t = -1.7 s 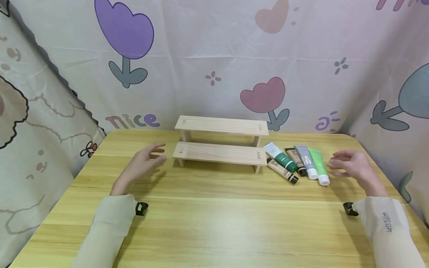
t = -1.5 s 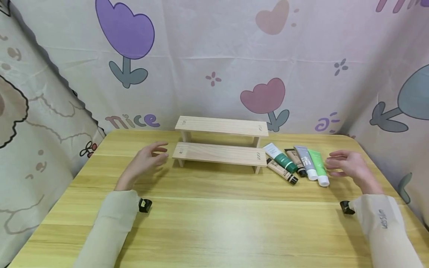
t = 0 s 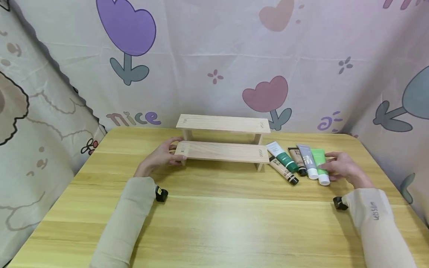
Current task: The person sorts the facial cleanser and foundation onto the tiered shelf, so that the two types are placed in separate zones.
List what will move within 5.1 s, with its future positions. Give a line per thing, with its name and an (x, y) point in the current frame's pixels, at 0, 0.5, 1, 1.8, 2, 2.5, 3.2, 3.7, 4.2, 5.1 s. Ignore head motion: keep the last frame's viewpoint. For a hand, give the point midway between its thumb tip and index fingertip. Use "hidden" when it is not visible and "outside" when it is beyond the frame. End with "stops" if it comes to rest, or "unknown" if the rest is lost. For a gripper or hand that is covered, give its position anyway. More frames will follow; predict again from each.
light green cleanser tube: (321, 166) (323, 152) (309, 138) (272, 119) (262, 116) (242, 107) (209, 100) (191, 101) stops
right hand: (323, 162) (326, 148) (310, 135) (272, 116) (261, 114) (240, 106) (207, 99) (188, 101) (195, 105) (267, 109)

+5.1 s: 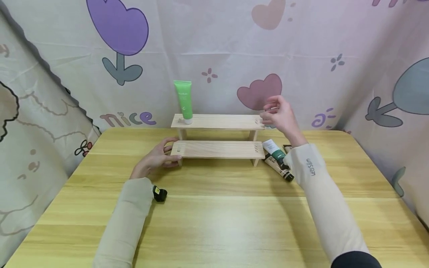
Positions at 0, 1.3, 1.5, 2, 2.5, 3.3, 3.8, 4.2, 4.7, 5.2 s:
gray-blue cleanser tube: (303, 158) (303, 158) (303, 158) (303, 158) (303, 157) (291, 128) (276, 111) (261, 103) (244, 99) (231, 100)
right hand: (262, 107) (308, 139) (308, 143) (304, 151) (302, 151) (294, 121) (277, 105) (263, 98) (246, 97) (229, 98)

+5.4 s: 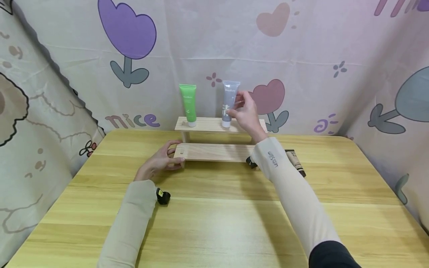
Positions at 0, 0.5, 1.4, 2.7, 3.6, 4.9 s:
gray-blue cleanser tube: (229, 103) (218, 105) stops
white and dark green cleanser tube: (279, 156) (279, 156) (279, 156) (279, 156) (280, 158) (288, 136)
right hand: (227, 102) (216, 105) (247, 106) (283, 137) (280, 153) (289, 133)

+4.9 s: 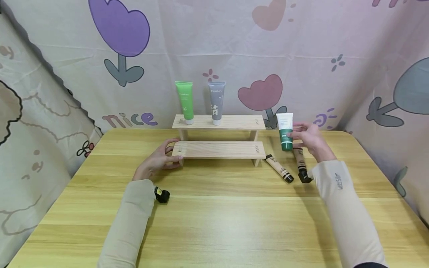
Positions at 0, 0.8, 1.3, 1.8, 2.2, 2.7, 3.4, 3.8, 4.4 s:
white and dark green cleanser tube: (286, 132) (280, 110) (271, 101) (256, 98) (246, 103) stops
right hand: (287, 129) (282, 111) (272, 102) (257, 99) (247, 104) (256, 104) (275, 128) (276, 144) (275, 160)

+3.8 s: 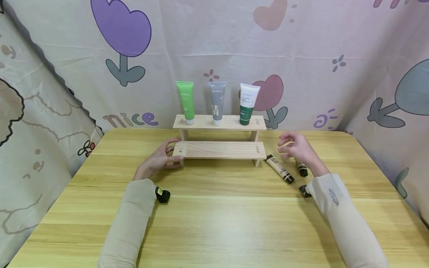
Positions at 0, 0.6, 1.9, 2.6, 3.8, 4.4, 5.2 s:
beige foundation tube with black cap: (280, 169) (280, 169) (283, 155) (272, 147) (232, 143) (211, 137) (193, 136)
right hand: (276, 144) (276, 160) (281, 151) (270, 143) (229, 139) (209, 133) (188, 134)

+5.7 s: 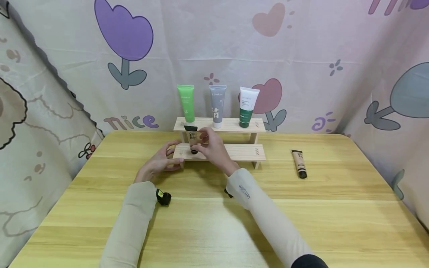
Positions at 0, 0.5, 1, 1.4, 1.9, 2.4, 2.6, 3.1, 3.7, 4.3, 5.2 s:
beige foundation tube with black cap: (300, 164) (300, 164) (300, 164) (300, 164) (300, 164) (300, 164) (300, 164) (297, 162) (295, 162) (291, 156) (284, 148)
right hand: (191, 140) (219, 140) (239, 143) (258, 143) (282, 144) (301, 149) (302, 153) (297, 157) (295, 158) (291, 151) (285, 144)

